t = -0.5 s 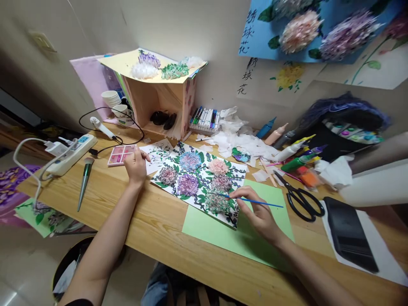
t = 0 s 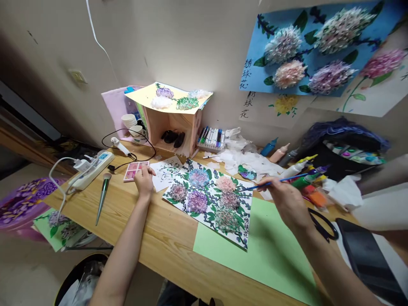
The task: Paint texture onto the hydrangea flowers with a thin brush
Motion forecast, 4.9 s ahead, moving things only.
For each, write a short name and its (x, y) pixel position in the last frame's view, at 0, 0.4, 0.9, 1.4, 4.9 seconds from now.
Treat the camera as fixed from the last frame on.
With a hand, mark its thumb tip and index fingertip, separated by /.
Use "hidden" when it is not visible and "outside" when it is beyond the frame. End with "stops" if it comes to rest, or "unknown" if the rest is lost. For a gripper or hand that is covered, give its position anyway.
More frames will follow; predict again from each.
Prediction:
thin blue paintbrush: (277, 182) (251, 159) (170, 161) (177, 154) (320, 217)
left hand: (144, 164)/(155, 175) (169, 173)/(171, 182) (154, 179)/(155, 179) (155, 180)/(156, 183) (152, 204)/(154, 197)
right hand: (272, 180)/(261, 185) (257, 152)/(252, 155) (171, 159)/(168, 165) (178, 154)/(174, 159) (323, 220)/(319, 214)

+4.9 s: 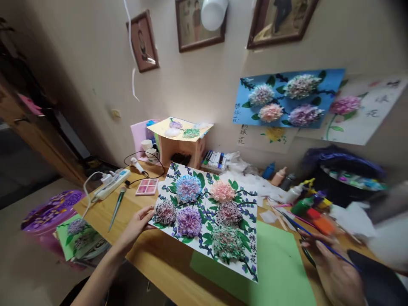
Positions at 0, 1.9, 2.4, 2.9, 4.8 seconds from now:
thin blue paintbrush: (316, 241) (276, 213) (273, 211) (274, 211) (281, 218)
white hydrangea painting board: (206, 217) (214, 217) stops
left hand: (159, 212)/(161, 207) (175, 214)/(172, 213) unknown
right hand: (318, 244)/(315, 238) (275, 212)/(266, 211) (273, 212)/(263, 211) (274, 211)/(265, 211) (280, 218)/(271, 218)

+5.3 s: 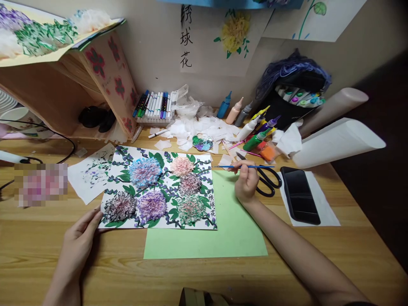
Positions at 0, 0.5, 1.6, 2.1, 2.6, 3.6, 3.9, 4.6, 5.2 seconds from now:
thin blue paintbrush: (245, 167) (242, 167) (234, 152) (244, 173) (240, 174) (244, 172) stops
white hydrangea painting board: (163, 190) (162, 190) (162, 189) (164, 187) (167, 184) stops
right hand: (243, 166)/(233, 168) (240, 166)/(231, 169) (234, 154)/(226, 152) (239, 175)/(233, 173) (233, 175)/(227, 173) (239, 173)/(233, 173) stops

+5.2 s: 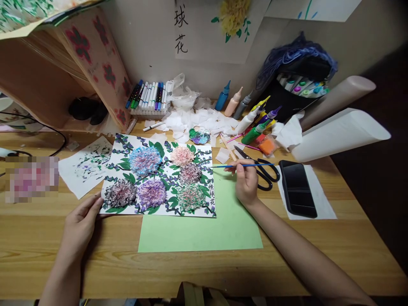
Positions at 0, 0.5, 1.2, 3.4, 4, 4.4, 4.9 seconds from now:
thin blue paintbrush: (242, 166) (234, 167) (235, 167) (240, 164) (243, 163) (246, 162) (240, 152)
right hand: (238, 166)/(232, 166) (231, 167)/(224, 167) (231, 168)/(224, 167) (240, 161)/(233, 165) (242, 160)/(235, 164) (243, 160)/(236, 164) (240, 153)/(231, 152)

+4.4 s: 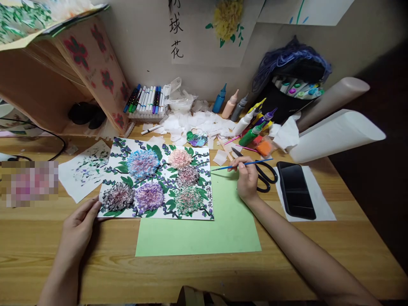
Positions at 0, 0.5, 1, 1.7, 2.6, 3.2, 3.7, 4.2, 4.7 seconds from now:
thin blue paintbrush: (242, 164) (236, 154) (230, 146) (243, 173) (243, 170) (231, 145) (229, 145) (232, 151) (236, 172)
right hand: (240, 162)/(233, 166) (236, 155)/(228, 155) (221, 146)/(215, 146) (241, 171)/(238, 175) (239, 168)/(234, 171) (226, 144)/(219, 145) (223, 144)/(216, 146) (229, 149)/(222, 151) (226, 171)/(219, 170)

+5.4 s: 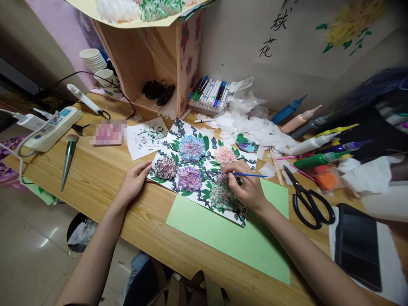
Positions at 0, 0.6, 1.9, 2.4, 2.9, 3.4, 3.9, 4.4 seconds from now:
thin blue paintbrush: (241, 174) (243, 173) (242, 173) (283, 151) (289, 143) (290, 144) (302, 149) (248, 177)
right hand: (230, 174)/(223, 176) (229, 174)/(224, 176) (231, 173)/(226, 178) (275, 149)/(262, 151) (277, 142)/(268, 147) (280, 143)/(271, 148) (289, 146)/(279, 149) (235, 177)/(230, 180)

